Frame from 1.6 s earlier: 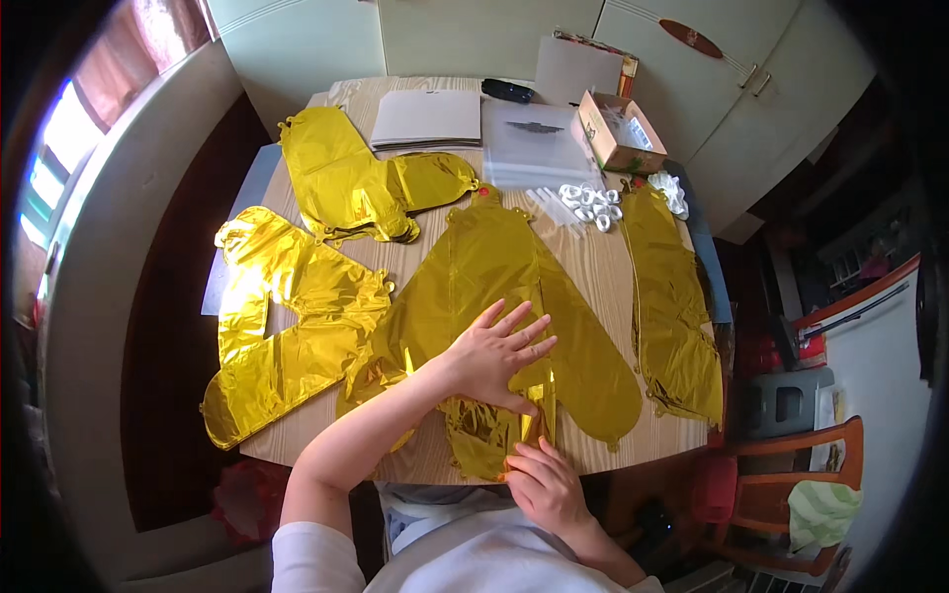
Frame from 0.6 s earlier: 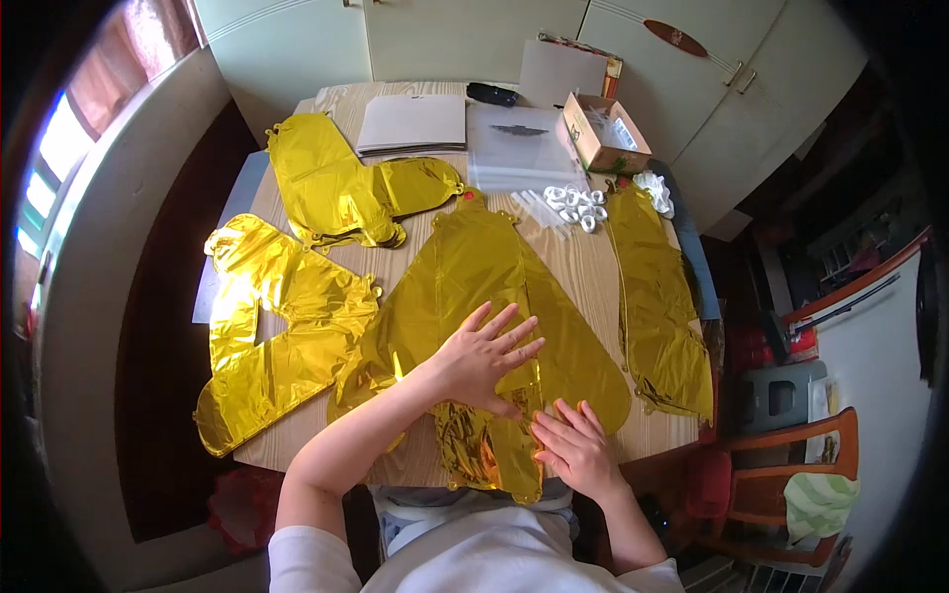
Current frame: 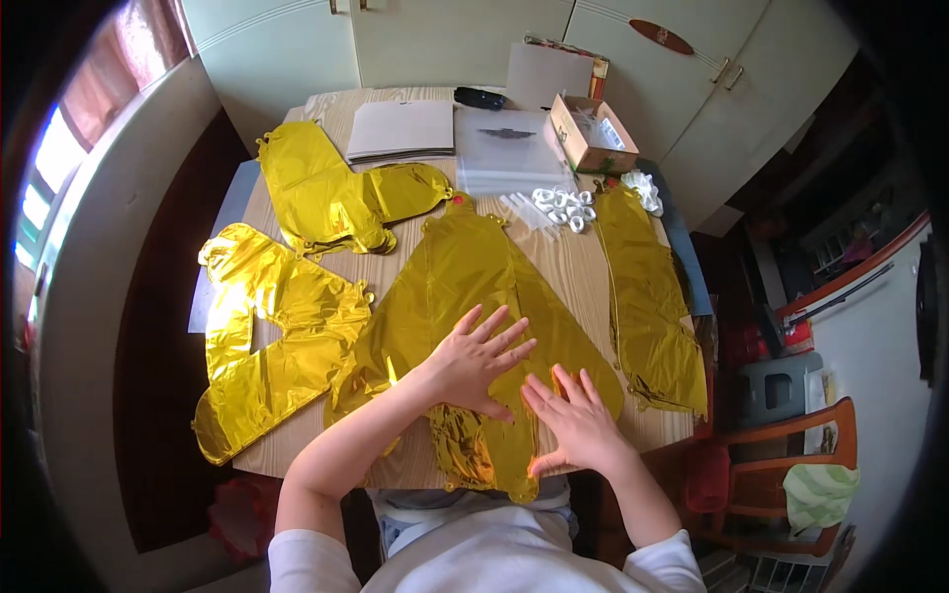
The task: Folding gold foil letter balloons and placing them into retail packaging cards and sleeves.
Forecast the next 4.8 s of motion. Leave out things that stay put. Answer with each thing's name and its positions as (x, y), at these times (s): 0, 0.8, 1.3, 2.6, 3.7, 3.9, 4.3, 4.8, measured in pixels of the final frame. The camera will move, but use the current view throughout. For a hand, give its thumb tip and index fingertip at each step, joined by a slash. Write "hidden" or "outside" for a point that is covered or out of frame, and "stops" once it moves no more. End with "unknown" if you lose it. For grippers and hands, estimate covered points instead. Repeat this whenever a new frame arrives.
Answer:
left hand: (509, 415)/(533, 338) (508, 416)/(531, 336) (520, 459)/(545, 411) (520, 445)/(537, 381) stops
right hand: (528, 469)/(528, 389) (539, 480)/(533, 477) (539, 482)/(533, 474) (514, 346)/(500, 314) (594, 379)/(605, 343) (594, 382)/(605, 347) (525, 314)/(522, 292) (499, 297)/(497, 280)

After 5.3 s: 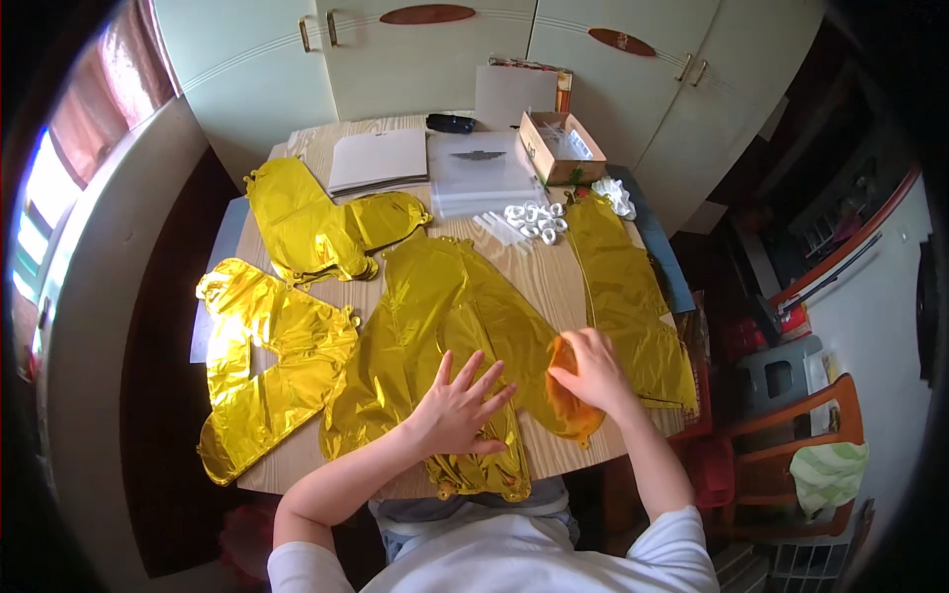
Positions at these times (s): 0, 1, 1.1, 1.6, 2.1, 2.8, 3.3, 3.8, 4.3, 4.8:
left hand: (506, 447)/(512, 385) (493, 449)/(503, 385) (493, 447)/(504, 386) (473, 359)/(458, 355) (448, 366)/(435, 357) (442, 370)/(423, 369) (443, 369)/(426, 363) (484, 276)/(467, 281) (473, 280)/(460, 276) (489, 321)/(481, 301)
right hand: (554, 371)/(566, 332) (579, 393)/(590, 373) (572, 396)/(584, 367) (447, 423)/(457, 402) (526, 400)/(510, 390) (524, 407)/(507, 400) (524, 408)/(509, 406) stops

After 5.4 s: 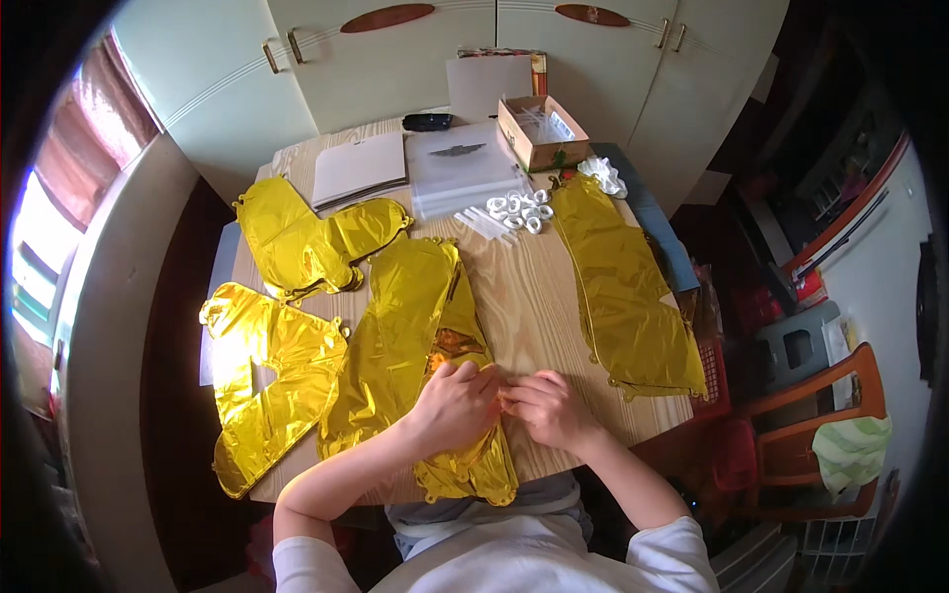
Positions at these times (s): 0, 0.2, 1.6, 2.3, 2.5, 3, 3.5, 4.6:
left hand: (492, 411)/(496, 381) (487, 387)/(486, 357) (489, 312)/(472, 271) (479, 307)/(456, 247) (491, 353)/(478, 260) (483, 344)/(461, 252) (461, 277)/(434, 204) (488, 384)/(468, 295)
right hand: (516, 408)/(510, 404) (515, 409)/(508, 404) (519, 406)/(511, 407) (518, 405)/(510, 407) (520, 404)/(511, 405) (521, 406)/(510, 406) (523, 406)/(511, 408) (511, 363)/(494, 356)

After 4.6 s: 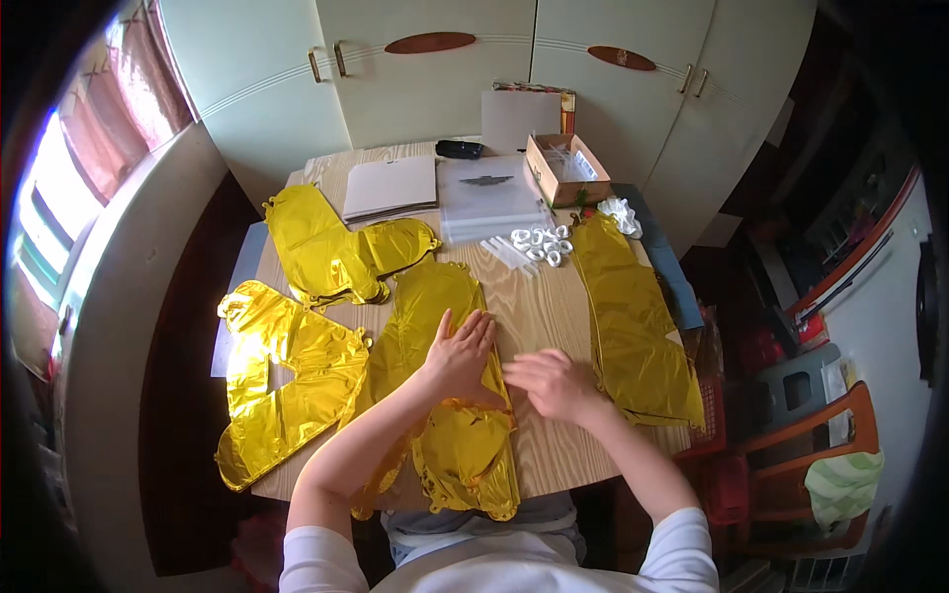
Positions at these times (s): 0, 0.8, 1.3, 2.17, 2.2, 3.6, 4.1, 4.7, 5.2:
gold foil letter balloon: (445, 380) (447, 381) (448, 382) (452, 382) (453, 382) (465, 382) (460, 383) (469, 378) (479, 377)
left hand: (500, 404)/(488, 319) (508, 395)/(490, 313) (495, 327)/(471, 276) (433, 435)/(421, 373) (435, 434)/(422, 371) (379, 481)/(352, 443) (379, 513)/(391, 518) (457, 502)/(447, 498) (496, 484)/(495, 458)
right hand: (524, 386)/(508, 378) (538, 432)/(516, 427) (535, 433)/(516, 430) (506, 377)/(508, 347) (506, 378)/(509, 347) (511, 396)/(509, 360) (465, 411)/(447, 384) (469, 407)/(460, 377) (504, 407)/(498, 387)

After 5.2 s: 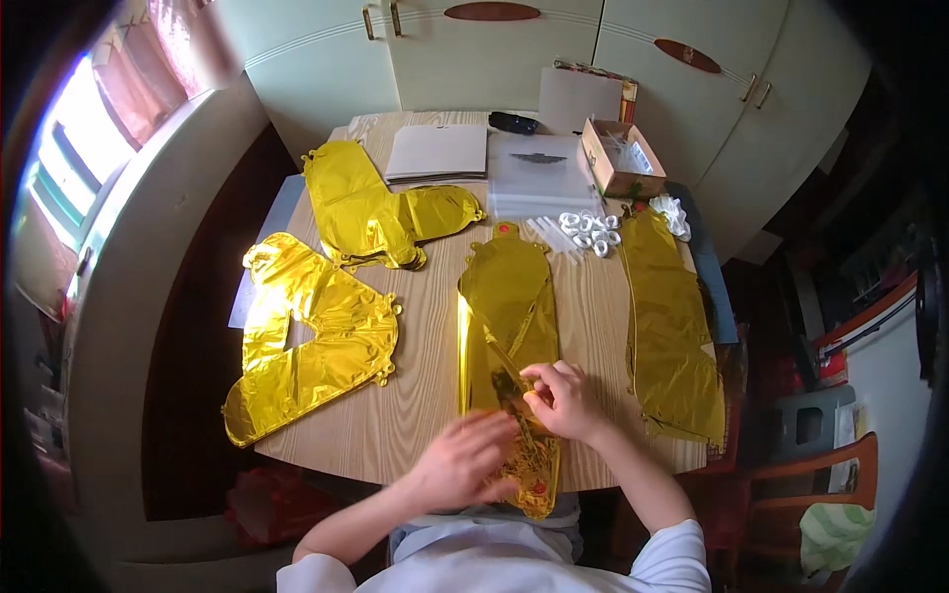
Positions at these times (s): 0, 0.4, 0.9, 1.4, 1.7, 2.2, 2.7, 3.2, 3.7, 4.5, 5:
left hand: (509, 475)/(512, 448) (483, 381)/(478, 324) (488, 383)/(487, 319) (479, 376)/(475, 297) (474, 362)/(466, 276) (470, 365)/(467, 277) (473, 369)/(467, 277) (482, 344)/(466, 269) (495, 363)/(475, 301) (488, 330)/(461, 270) (486, 387)/(477, 318)
right hand: (529, 395)/(527, 374) (532, 400)/(529, 400) (533, 408)/(529, 409) (533, 408)/(533, 410) (533, 408)/(530, 410) (490, 404)/(467, 377) (478, 441)/(457, 418) (478, 468)/(457, 443) (477, 469)/(455, 444) (489, 490)/(469, 456) (543, 387)/(539, 354)

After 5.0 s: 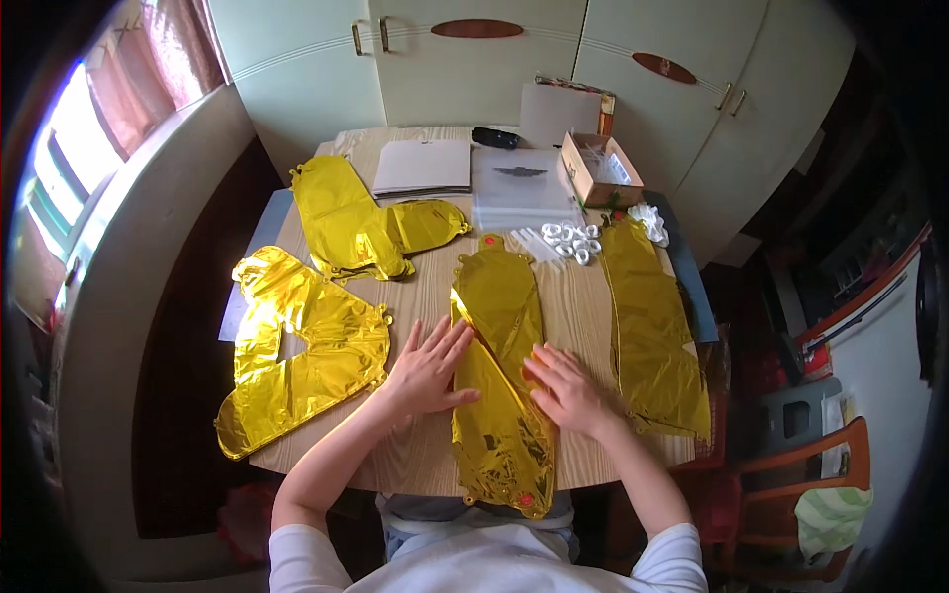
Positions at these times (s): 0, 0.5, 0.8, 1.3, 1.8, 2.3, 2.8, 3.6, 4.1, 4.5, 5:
grey cardboard packaging card: (423, 165) (423, 165) (423, 165) (423, 165) (418, 166) (429, 162) (477, 191) (501, 344) stops
right hand: (532, 391)/(527, 360) (517, 355)/(512, 327) (518, 355)/(515, 324) (519, 353)/(520, 324) (515, 353)/(518, 323) (518, 354)/(521, 325) (536, 333)/(536, 313) (546, 355)/(551, 328) (537, 367)/(539, 338) (531, 369)/(535, 341) (528, 372)/(531, 343)

